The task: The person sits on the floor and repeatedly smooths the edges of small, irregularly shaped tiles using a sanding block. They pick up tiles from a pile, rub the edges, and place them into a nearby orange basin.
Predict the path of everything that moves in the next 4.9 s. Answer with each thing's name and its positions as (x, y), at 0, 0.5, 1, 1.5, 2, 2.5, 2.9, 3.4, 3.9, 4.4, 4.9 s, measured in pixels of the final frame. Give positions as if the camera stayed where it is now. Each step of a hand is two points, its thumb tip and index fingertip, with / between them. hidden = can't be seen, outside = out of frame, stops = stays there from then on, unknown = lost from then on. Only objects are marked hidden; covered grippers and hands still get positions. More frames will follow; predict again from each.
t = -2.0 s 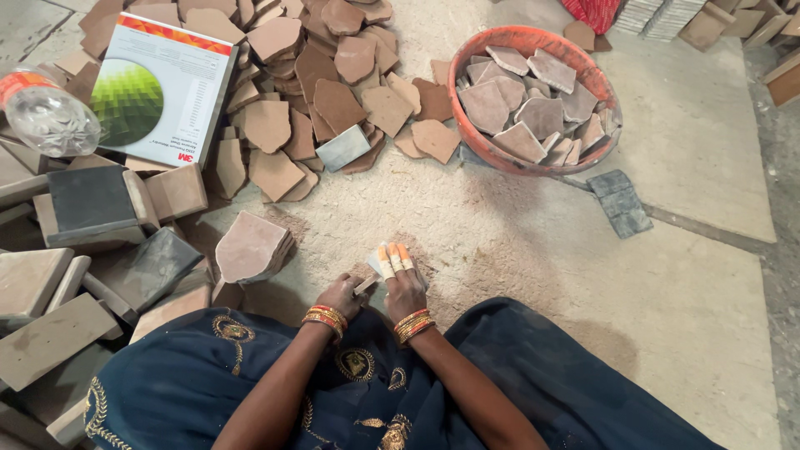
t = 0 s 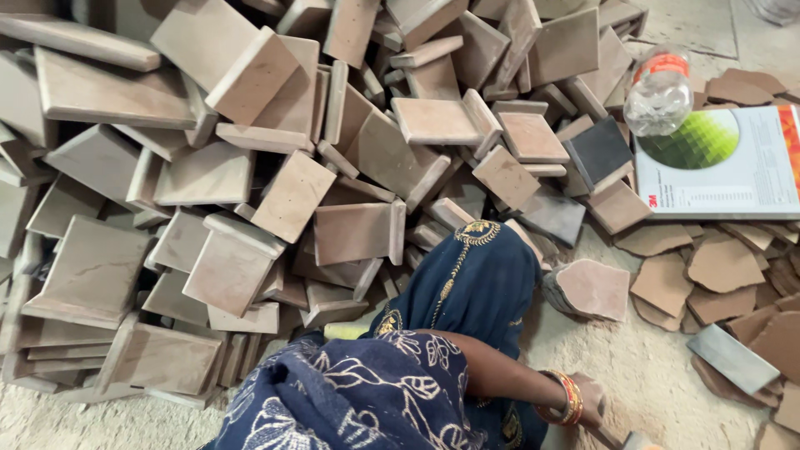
pale grey sanding block: hidden hidden hidden outside (632, 449) outside outside outside outside outside outside
left hand: (603, 432)/(594, 419) (609, 438)/(598, 421) (607, 435)/(599, 420) (609, 437)/(597, 423) (605, 434)/(593, 413) (605, 433)/(597, 419) (604, 430)/(600, 421) (601, 428)/(595, 419) (602, 430)/(597, 421) (599, 429)/(597, 420) (576, 439)/(583, 431)

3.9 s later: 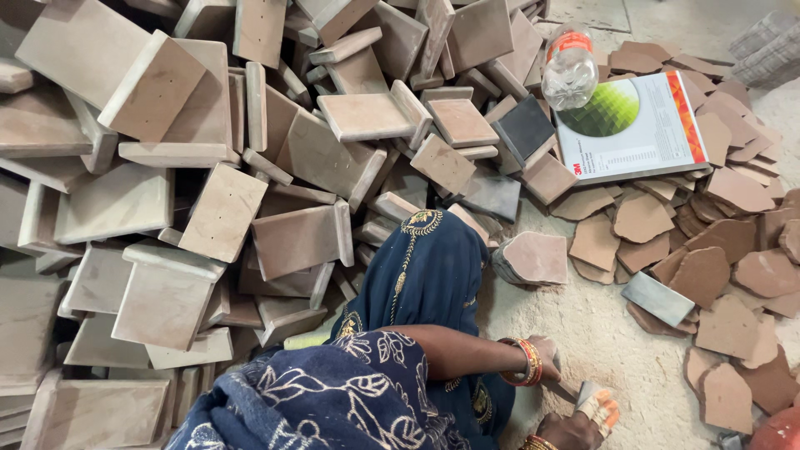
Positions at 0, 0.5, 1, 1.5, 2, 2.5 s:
pale grey sanding block: (590, 399) (594, 402) (580, 412) (523, 378) (536, 395) (546, 397)
small brown shaped tile: (564, 391) (568, 389) (555, 394) (544, 391) hidden hidden
left hand: (561, 383)/(555, 376) (559, 383)/(556, 375) (540, 396)/(546, 388) (530, 398)/(541, 397) (526, 393)/(535, 388) (526, 396)/(530, 388)
right hand: (556, 416)/(594, 406) (557, 420)/(584, 419) (547, 426)/(560, 425) (512, 406)/(519, 398) (529, 412)/(536, 400) (536, 417)/(540, 411)

